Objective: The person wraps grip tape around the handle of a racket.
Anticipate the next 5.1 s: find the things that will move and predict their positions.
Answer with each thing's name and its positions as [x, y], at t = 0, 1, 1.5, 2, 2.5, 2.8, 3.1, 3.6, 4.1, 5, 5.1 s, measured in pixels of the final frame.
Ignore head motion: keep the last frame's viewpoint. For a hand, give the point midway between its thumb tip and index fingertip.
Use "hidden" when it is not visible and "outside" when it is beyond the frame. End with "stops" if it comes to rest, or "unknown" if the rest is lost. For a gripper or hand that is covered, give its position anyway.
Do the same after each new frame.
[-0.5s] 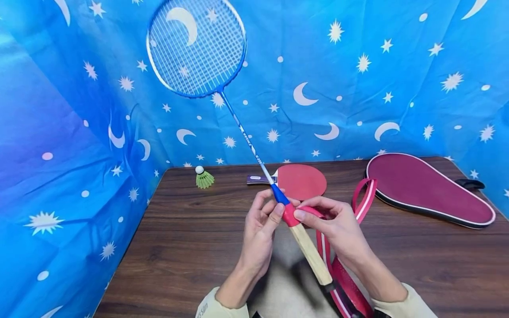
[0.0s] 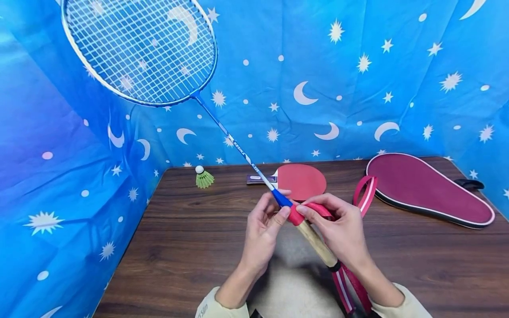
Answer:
blue badminton racket: [228, 135] [239, 148] [218, 156] [209, 162] [213, 165] [214, 166] [207, 172] [203, 168] [216, 147] [233, 137] [240, 133]
red grip tape: [320, 210] [331, 240] [326, 248] [326, 251] [343, 264] [343, 261] [350, 266] [342, 253] [340, 257] [337, 251] [339, 251]

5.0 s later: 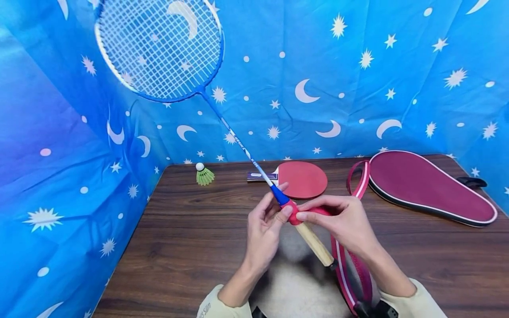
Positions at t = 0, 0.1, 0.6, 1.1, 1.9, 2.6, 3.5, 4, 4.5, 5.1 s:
blue badminton racket: [233, 134] [241, 131] [242, 129] [257, 116] [233, 129] [237, 126] [244, 128] [236, 131] [236, 123] [262, 116]
red grip tape: [338, 250] [339, 250] [331, 249] [327, 248] [327, 250] [339, 249] [337, 248] [343, 256] [337, 254] [329, 249]
left hand: [292, 196] [294, 196] [290, 200] [296, 201] [289, 202] [291, 203] [294, 199] [290, 198] [293, 198] [302, 205]

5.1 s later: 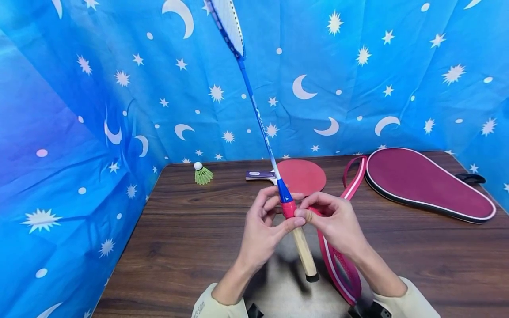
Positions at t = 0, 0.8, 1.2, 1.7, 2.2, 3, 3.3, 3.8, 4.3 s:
blue badminton racket: [258, 115] [265, 113] [258, 112] [255, 116] [249, 112] [263, 103] [269, 109] [246, 119] [242, 126]
red grip tape: [327, 247] [337, 246] [326, 245] [336, 245] [339, 244] [322, 244] [324, 247] [336, 250] [340, 246]
left hand: [299, 203] [294, 200] [290, 198] [298, 203] [298, 203] [296, 201] [298, 200] [297, 201] [293, 203]
right hand: [302, 209] [305, 214] [299, 211] [307, 211] [314, 217] [301, 214] [300, 217] [300, 219] [307, 217]

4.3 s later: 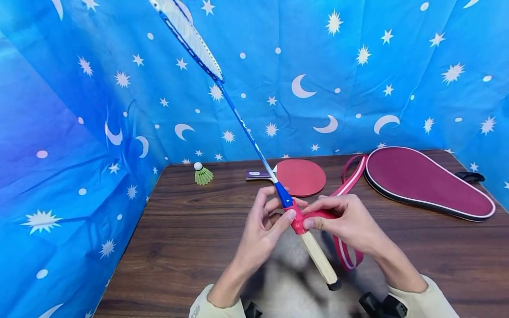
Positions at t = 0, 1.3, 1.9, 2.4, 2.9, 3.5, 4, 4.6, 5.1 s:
blue badminton racket: [243, 126] [238, 128] [242, 112] [251, 115] [265, 106] [252, 113] [248, 116] [251, 113] [257, 112]
red grip tape: [341, 246] [336, 244] [335, 241] [335, 241] [333, 243] [336, 245] [340, 242] [332, 242] [331, 243]

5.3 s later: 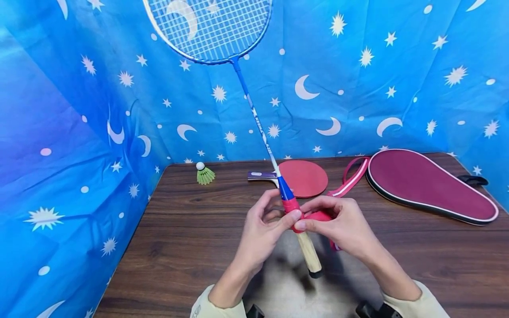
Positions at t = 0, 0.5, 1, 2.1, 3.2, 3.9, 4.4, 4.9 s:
blue badminton racket: [254, 113] [248, 119] [241, 114] [254, 120] [255, 115] [240, 119] [231, 118] [236, 122]
right hand: [304, 215] [311, 214] [312, 215] [310, 220] [315, 219] [311, 216] [314, 218] [317, 219]

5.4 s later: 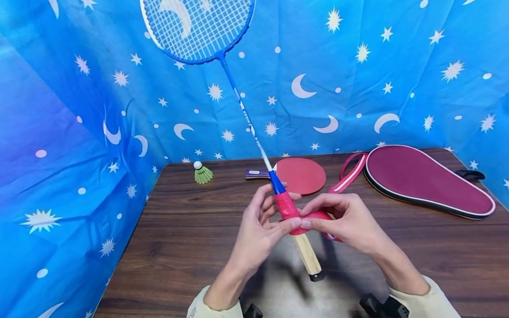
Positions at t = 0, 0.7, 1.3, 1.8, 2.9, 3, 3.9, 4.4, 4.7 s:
blue badminton racket: [243, 109] [250, 104] [213, 131] [208, 124] [255, 101] [255, 99] [244, 96] [240, 98] [239, 92]
left hand: [296, 202] [289, 196] [289, 196] [288, 197] [291, 199] [291, 198] [284, 195] stops

